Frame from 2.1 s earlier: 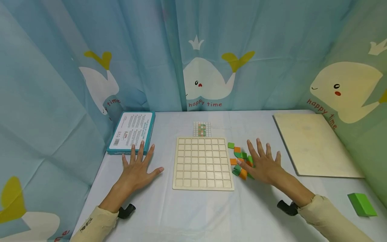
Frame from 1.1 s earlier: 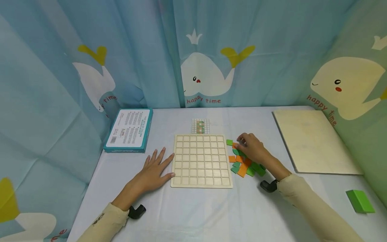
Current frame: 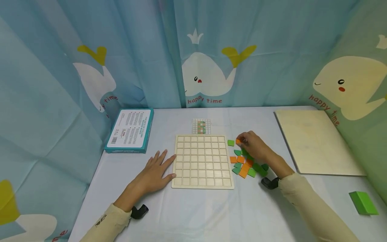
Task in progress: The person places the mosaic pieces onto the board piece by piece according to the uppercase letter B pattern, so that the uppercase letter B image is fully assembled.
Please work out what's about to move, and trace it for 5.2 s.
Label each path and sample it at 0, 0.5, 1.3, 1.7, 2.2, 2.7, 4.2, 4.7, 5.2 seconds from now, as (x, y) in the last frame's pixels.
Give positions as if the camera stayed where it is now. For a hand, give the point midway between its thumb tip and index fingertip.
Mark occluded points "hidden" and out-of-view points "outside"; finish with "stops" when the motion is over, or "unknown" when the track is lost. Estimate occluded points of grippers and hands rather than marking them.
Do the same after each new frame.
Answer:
orange square tile: (239, 142) (213, 140) (194, 145) stops
light green square tile: (231, 143) (231, 143) (231, 143) (231, 143) (231, 143) (231, 142) (202, 143) stops
right hand: (245, 142) (220, 139) (201, 145) (208, 143) (239, 140) (238, 143) (209, 144) (208, 146) (216, 144)

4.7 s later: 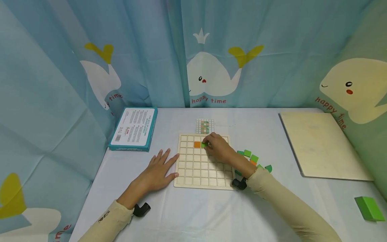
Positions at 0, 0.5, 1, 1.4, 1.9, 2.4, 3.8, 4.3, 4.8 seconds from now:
dark green quarter-circle tile: (268, 168) (268, 168) (268, 168) (268, 169) (264, 153) (259, 148) (218, 141) (212, 144) (211, 145)
right hand: (211, 146) (219, 144) (259, 154) (278, 168) (274, 156) (266, 148) (224, 144) (218, 148) (218, 148)

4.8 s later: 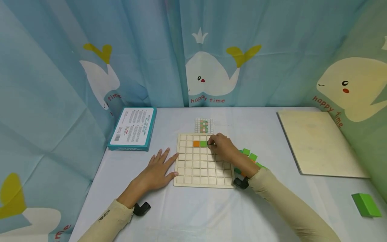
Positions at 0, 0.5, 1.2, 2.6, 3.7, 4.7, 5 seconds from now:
light green square tile: (246, 152) (246, 152) (246, 152) (239, 138) (197, 149) stops
right hand: (217, 147) (237, 136) (255, 149) (247, 138) (205, 151) (230, 151) (247, 156)

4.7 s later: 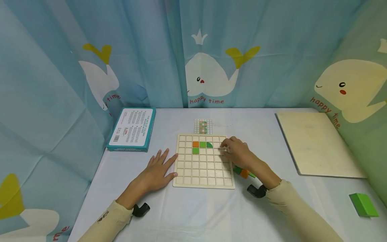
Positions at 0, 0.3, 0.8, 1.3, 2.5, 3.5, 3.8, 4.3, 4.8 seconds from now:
orange square tile: (242, 160) (242, 160) (243, 152) (246, 144) (210, 151) stops
orange square tile: (235, 159) (235, 159) (235, 159) (235, 159) (235, 159) (235, 159) (234, 159) (236, 153) (227, 148)
right hand: (229, 152) (246, 157) (250, 152) (254, 145) (218, 154) (244, 154) (240, 159) (244, 155) (235, 149)

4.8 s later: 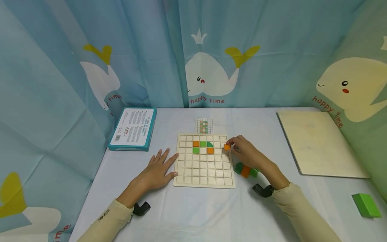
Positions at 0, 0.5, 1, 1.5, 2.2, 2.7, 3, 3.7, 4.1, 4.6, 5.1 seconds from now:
orange square tile: (227, 147) (199, 156) stops
light green square tile: (252, 157) (252, 157) (252, 157) (252, 157) (252, 155) (244, 151) (243, 152) (218, 153) (204, 156) stops
right hand: (235, 148) (207, 157) (204, 160) (223, 155) (259, 157) (253, 152) (251, 153) (228, 154) (213, 158) (213, 159) (245, 146)

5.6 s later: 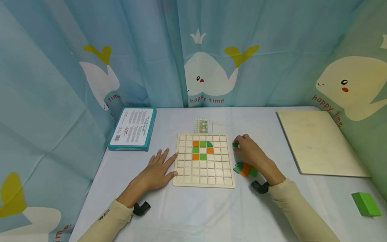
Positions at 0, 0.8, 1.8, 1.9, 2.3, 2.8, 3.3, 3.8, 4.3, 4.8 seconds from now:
dark green quarter-circle tile: (235, 145) (218, 153) (210, 156) (210, 156) (210, 157) (210, 157) (210, 157) (210, 157) (210, 157) hidden
light green square tile: (265, 170) (265, 170) (265, 170) (265, 170) (265, 170) (265, 170) (266, 164) (256, 151) (221, 148) (197, 162)
right hand: (242, 146) (226, 154) (218, 159) (218, 159) (235, 152) (272, 167) (273, 165) (264, 152) (229, 149) (205, 163)

